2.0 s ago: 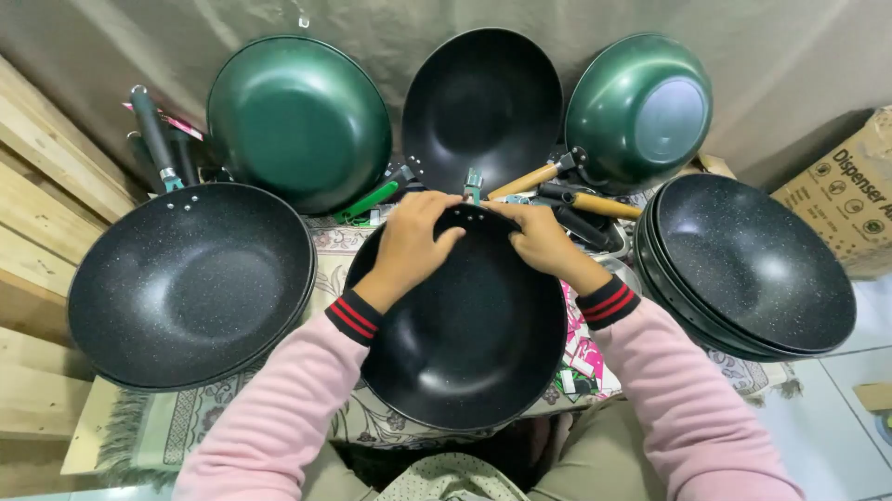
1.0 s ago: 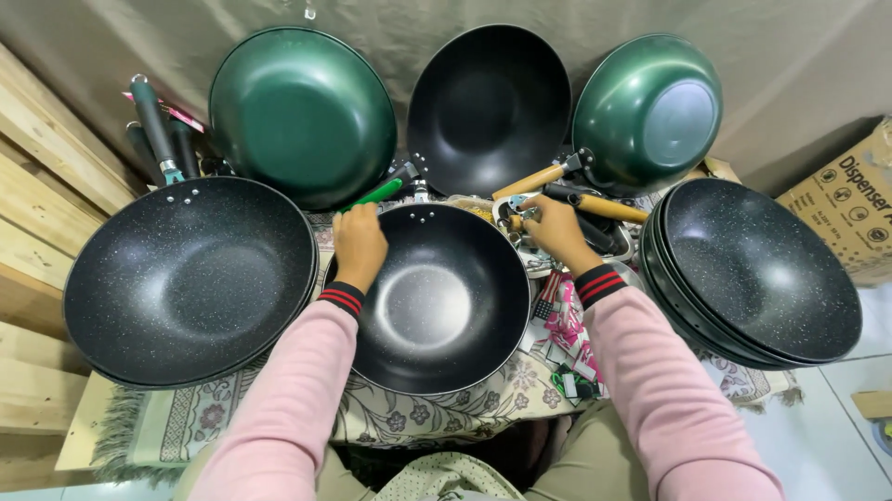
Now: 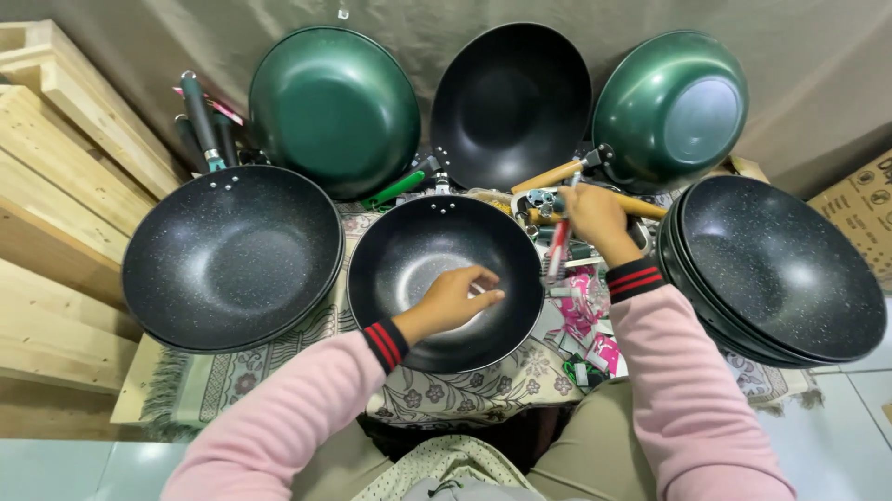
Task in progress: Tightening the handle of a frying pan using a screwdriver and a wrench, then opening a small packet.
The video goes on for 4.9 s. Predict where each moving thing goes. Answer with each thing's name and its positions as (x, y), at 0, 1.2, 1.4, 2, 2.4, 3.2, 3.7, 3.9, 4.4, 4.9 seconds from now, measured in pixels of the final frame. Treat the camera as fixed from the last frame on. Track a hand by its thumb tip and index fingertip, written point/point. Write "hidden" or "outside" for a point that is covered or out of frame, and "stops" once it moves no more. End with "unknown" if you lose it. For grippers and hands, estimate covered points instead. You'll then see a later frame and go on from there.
screwdriver with stars-and-stripes handle: (562, 237) (436, 252) stops
left hand: (501, 295)/(495, 281) (446, 289)/(444, 280) (445, 290)/(443, 281) (444, 287)/(442, 278) (444, 289)/(442, 280) (446, 286)/(441, 277) (446, 282)/(440, 276) (444, 286)/(446, 277) (448, 296)/(435, 275) (449, 297)/(436, 270)
right hand: (563, 185)/(572, 202) (423, 270)/(433, 260) (423, 269)/(433, 260) (423, 266)/(431, 257) (421, 266)/(430, 257) (430, 267)/(433, 256) (431, 266)/(433, 256) (438, 261)/(435, 253) (427, 274)/(437, 273) (422, 280)/(434, 270)

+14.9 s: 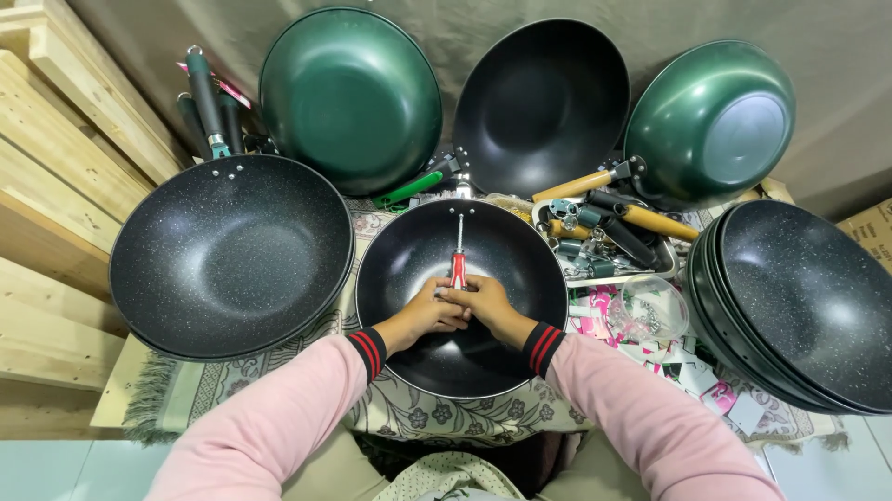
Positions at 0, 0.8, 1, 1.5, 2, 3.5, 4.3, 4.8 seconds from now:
right hand: (438, 294)/(445, 287) (438, 288)/(446, 284) (441, 285)/(449, 280) (438, 282)/(448, 279) (434, 288)/(445, 279) (449, 276)/(453, 280) (444, 281)/(451, 273) (441, 280)/(454, 270)

